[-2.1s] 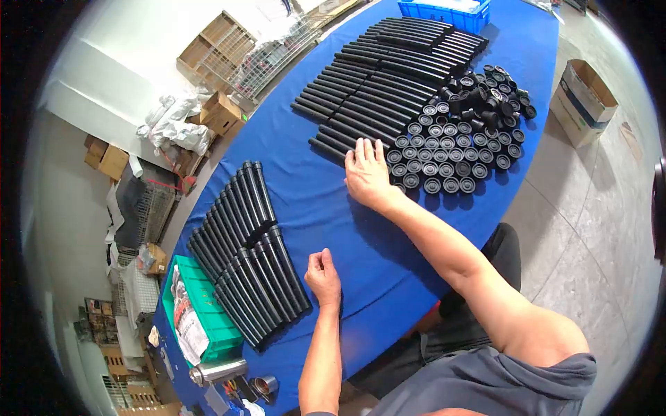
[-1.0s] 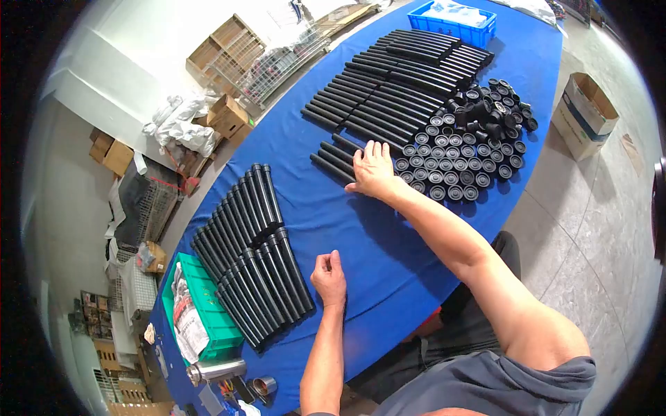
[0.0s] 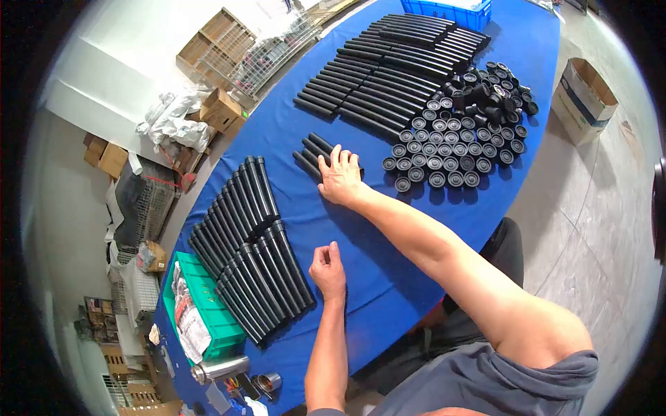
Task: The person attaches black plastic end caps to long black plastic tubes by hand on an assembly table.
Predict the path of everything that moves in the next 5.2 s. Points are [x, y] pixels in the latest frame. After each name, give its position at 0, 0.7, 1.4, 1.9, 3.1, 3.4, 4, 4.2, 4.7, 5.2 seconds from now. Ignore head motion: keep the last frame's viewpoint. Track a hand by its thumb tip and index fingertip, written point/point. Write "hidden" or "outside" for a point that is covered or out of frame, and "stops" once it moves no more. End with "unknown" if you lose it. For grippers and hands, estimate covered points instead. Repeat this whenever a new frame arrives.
black plastic tube: [317, 175] [334, 225] [352, 260] [345, 265] [362, 323] [365, 325] [367, 336] [359, 341] [376, 336] [374, 327]
bunch of three black plastic tubes: [329, 161] [347, 206] [368, 241] stops
black plastic end cap: [403, 184] [403, 184] [403, 184] [395, 200] [405, 218] stops
black plastic end cap: [415, 175] [415, 175] hidden hidden hidden hidden hidden hidden hidden [403, 320]
left hand: [332, 242]/[334, 253] [321, 246]/[317, 239] [348, 247]/[336, 236] [338, 248]/[328, 244] [349, 328]/[344, 315] [363, 338]/[371, 319] [366, 340]/[368, 329] [357, 345]/[356, 334] [368, 345]/[364, 330] [370, 339]/[362, 323]
right hand: [322, 183]/[323, 155] [346, 237]/[344, 202] [396, 216]/[385, 192] [397, 210]/[387, 196] [409, 295]/[413, 289] [410, 295]/[414, 290] [411, 296]/[414, 289] [406, 303]/[400, 292] [386, 348]/[369, 329] [385, 337]/[371, 321]

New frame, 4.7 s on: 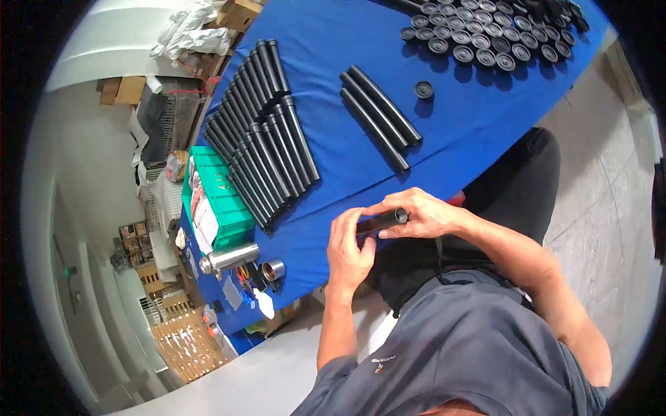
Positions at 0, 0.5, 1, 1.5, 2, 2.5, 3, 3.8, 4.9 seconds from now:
black plastic tube: [375, 223] [374, 212] [377, 208] [376, 216] [379, 214] [378, 212] [340, 216] [373, 216] [375, 212]
left hand: [366, 233]/[362, 214] [370, 227]/[363, 206] [367, 224]/[361, 202] [370, 233]/[361, 211] [371, 230]/[365, 211] [369, 228]/[366, 208] [338, 222]/[336, 206] [371, 225]/[363, 213] [365, 227]/[361, 207]
right hand: [382, 239]/[367, 212] [383, 225]/[370, 202] [383, 220]/[374, 199] [384, 227]/[377, 206] [385, 227]/[377, 205] [384, 225]/[379, 204] [382, 229]/[366, 200] [390, 228]/[371, 205] [386, 228]/[375, 204]

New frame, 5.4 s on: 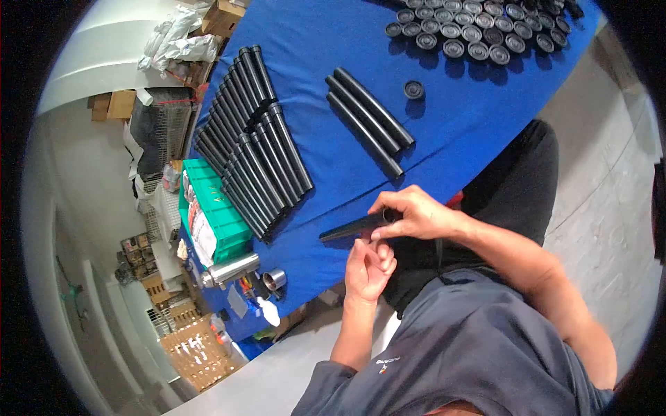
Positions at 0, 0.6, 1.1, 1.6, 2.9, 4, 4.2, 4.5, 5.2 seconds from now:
black plastic tube: [357, 227] [319, 221] [314, 230] [295, 238] [300, 234] [311, 239] [312, 239] [312, 239] [318, 235]
black plastic end cap: [414, 90] [411, 89] [407, 88] [353, 203] [346, 213] [355, 219] [356, 217] [354, 216] [360, 219]
black plastic end cap: hidden hidden hidden [368, 206] [358, 218] hidden hidden hidden hidden
left hand: [352, 239]/[374, 235] [335, 219]/[330, 205] [335, 230]/[323, 214] [313, 232]/[305, 220] [328, 223]/[320, 212] [310, 242]/[306, 230] stops
right hand: [376, 236]/[373, 213] [413, 106]/[391, 88] [413, 101]/[407, 84] [353, 217]/[345, 194] [348, 225]/[336, 206] [347, 234]/[339, 218] [349, 233]/[340, 215] [351, 235]/[338, 210] [354, 232]/[341, 216]

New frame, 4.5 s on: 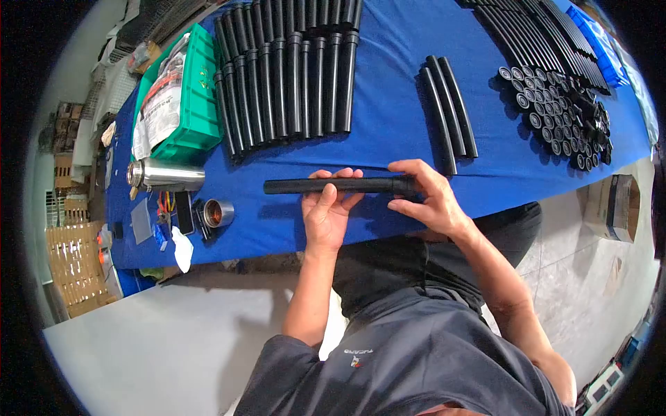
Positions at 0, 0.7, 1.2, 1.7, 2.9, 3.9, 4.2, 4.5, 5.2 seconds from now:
black plastic tube: [337, 185] [350, 184] [354, 190] [349, 190] [347, 194] [347, 192] [349, 192] [352, 191] [355, 192]
black plastic end cap: [405, 186] [409, 192] [412, 205] [407, 206] [404, 214] [403, 212] [407, 213] stops
right hand: [393, 204]/[395, 171] [396, 202]/[397, 178] [395, 218]/[397, 184] [396, 214]/[394, 191] [395, 226]/[398, 199] [395, 223]/[397, 199] [397, 226]/[401, 199] [398, 222]/[400, 195] [400, 222]/[405, 203]

